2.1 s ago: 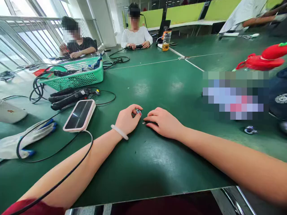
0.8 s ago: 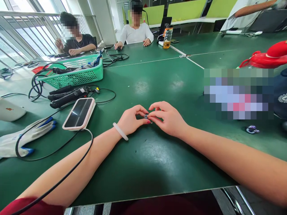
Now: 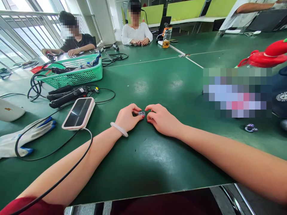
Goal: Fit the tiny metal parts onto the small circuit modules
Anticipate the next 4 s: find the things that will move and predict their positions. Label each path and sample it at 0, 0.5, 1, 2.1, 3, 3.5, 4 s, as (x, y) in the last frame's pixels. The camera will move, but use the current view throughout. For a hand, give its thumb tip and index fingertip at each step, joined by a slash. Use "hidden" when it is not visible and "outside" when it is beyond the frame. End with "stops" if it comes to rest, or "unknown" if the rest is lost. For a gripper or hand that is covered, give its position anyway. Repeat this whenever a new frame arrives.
small blue circuit module: (142, 113) (145, 117) (146, 116) (146, 114) (147, 115) stops
left hand: (144, 116)/(141, 112) (149, 121)/(144, 115) (149, 121)/(144, 116) (151, 117)/(148, 113) (150, 119)/(148, 113) (150, 120)/(148, 114) (152, 123)/(149, 116)
right hand: (149, 119)/(149, 122) (152, 115)/(150, 119) (152, 115)/(150, 119) (152, 115)/(152, 117) (154, 118)/(154, 121) (154, 119)/(155, 121) (152, 115)/(152, 118)

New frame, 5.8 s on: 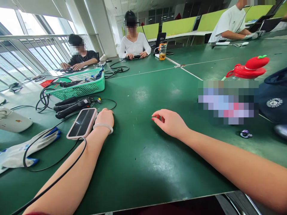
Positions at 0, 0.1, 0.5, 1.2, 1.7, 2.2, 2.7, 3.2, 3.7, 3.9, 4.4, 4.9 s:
small blue circuit module: hidden hidden hidden hidden (130, 117) (136, 119) (142, 123) (140, 119) (144, 121) (146, 122) (146, 124) (142, 122)
right hand: (154, 119)/(153, 119) (154, 118)/(153, 119) (155, 119)/(154, 121) (155, 120)/(154, 122) (152, 123)/(151, 124) (154, 122)/(150, 121) (153, 125)/(148, 120) (150, 125)/(150, 128) (150, 121)/(150, 121) (150, 120)/(149, 121) (148, 123)/(148, 124) (157, 125)/(158, 125)

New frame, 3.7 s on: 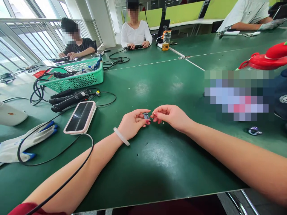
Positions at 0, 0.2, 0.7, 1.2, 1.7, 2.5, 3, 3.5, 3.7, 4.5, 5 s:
small blue circuit module: (146, 116) (148, 117) (148, 119) (144, 117) (146, 119) (146, 120) (147, 122) (144, 119) (144, 119) (146, 122) (144, 118)
left hand: (148, 120)/(150, 112) (150, 122)/(151, 111) (150, 123)/(152, 110) (147, 119)/(150, 116) (147, 121)/(148, 116) (148, 123)/(146, 118) (152, 127)/(148, 121) (145, 122)/(144, 118) (145, 122)/(144, 118) (152, 126)/(148, 121) (146, 122)/(143, 118)
right hand: (154, 115)/(153, 116) (153, 114)/(152, 116) (151, 118)/(150, 119) (160, 119)/(160, 120) (159, 119)/(160, 122) (157, 118)/(158, 121) (150, 122)/(150, 124) (152, 120)/(149, 121) (151, 119)/(152, 122) (150, 119)/(149, 122) (150, 122)/(149, 123)

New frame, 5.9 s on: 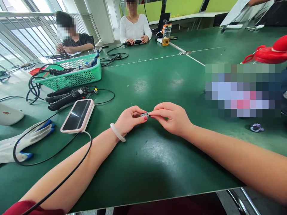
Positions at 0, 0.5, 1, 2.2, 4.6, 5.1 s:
small blue circuit module: (145, 115) (148, 118) (147, 119) (148, 120) hidden hidden
right hand: (153, 116)/(149, 117) (159, 120)/(161, 121) (157, 115)/(157, 117) (159, 115)/(160, 118) (154, 113)/(155, 116) (149, 120)/(150, 120)

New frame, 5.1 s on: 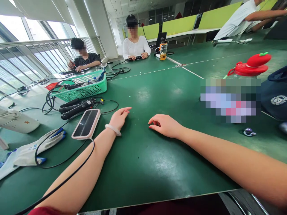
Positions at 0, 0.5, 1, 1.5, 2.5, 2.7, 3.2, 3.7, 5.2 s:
small blue circuit module: hidden (145, 118) (142, 118) (148, 120) (148, 123) (146, 121) (141, 118) (146, 123) (147, 123)
left hand: (128, 110)/(131, 108) (146, 116)/(148, 110) (143, 117)/(147, 116) (149, 123)/(150, 116) (148, 127)/(151, 115) (145, 124)/(150, 116) (142, 120)/(144, 116) (148, 126)/(145, 122) (152, 126)/(144, 123)
right hand: (150, 127)/(150, 126) (149, 127)/(147, 123) (150, 123)/(149, 126) (152, 119)/(152, 120) (154, 122)/(150, 120) (150, 123)/(149, 121) (151, 126)/(146, 129) (154, 120)/(153, 122) (151, 124)/(149, 125)

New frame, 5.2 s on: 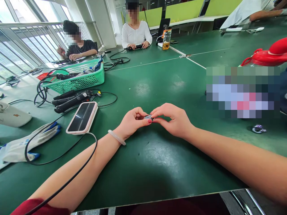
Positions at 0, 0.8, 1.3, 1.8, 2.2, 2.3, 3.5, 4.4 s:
left hand: (154, 121)/(145, 117) (153, 125)/(147, 120) (154, 127)/(147, 121) (153, 125)/(147, 120) (153, 126)/(147, 121) (153, 126)/(147, 121) (152, 122)/(146, 118) (151, 122)/(145, 119)
right hand: (153, 119)/(151, 119) (159, 115)/(158, 119) (156, 116)/(153, 120) (157, 116)/(156, 120) (161, 116)/(160, 120) (161, 115)/(161, 119) (156, 114)/(154, 116) (155, 120)/(155, 122)

